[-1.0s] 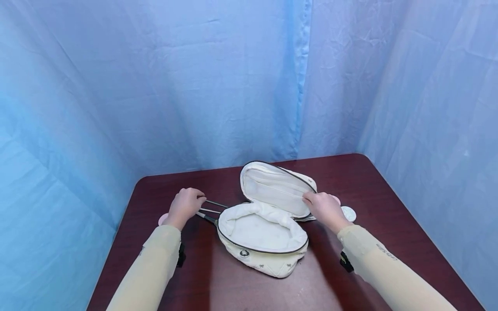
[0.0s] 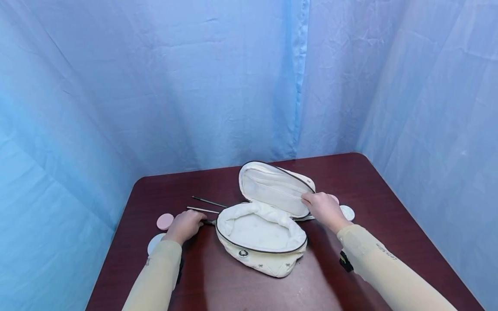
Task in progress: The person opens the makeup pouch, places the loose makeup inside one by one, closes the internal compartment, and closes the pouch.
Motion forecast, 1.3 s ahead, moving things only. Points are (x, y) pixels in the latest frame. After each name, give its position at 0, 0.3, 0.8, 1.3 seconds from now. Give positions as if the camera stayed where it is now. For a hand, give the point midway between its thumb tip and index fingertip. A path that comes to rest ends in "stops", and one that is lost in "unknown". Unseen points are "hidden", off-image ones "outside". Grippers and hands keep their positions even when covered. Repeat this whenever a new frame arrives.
dark-handled fluffy makeup brush: (204, 220) (203, 222) (204, 211) (215, 194)
left hand: (207, 222) (206, 223) (206, 212) (219, 191)

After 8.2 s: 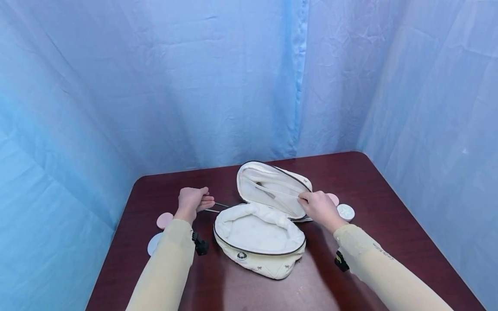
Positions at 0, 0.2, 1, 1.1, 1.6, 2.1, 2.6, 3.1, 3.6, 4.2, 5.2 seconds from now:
thin white makeup brush: (209, 211) (209, 211) (209, 211) (209, 211) (205, 208) (202, 215) (203, 217) (203, 221) (201, 207) (205, 184) (231, 174)
left hand: (209, 189) (206, 192) (205, 207) (205, 208) (203, 212) (202, 212) (204, 214) (204, 213) (203, 205) (206, 182) (235, 174)

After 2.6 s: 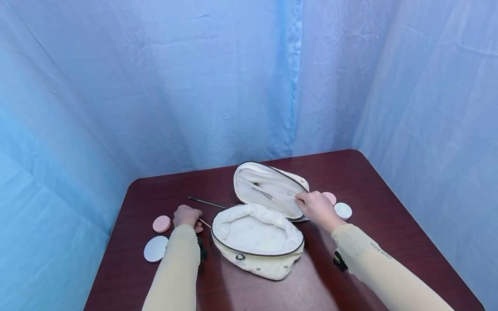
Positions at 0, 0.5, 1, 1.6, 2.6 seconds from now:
thin white makeup brush: (200, 219) (200, 224) (197, 209) (201, 186) (227, 175)
left hand: (201, 216) (201, 215) (200, 207) (202, 184) (232, 175)

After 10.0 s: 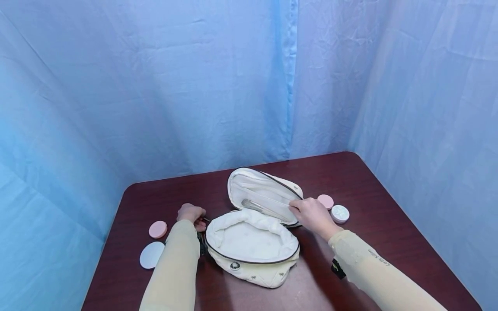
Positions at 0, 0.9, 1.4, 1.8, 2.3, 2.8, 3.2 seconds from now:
thin dark makeup brush: (203, 217) (210, 197) (214, 187) (214, 187) (216, 184) (215, 192) (215, 189)
left hand: (205, 216) (201, 215) (202, 216) (201, 204) (211, 193) (212, 197) (209, 204)

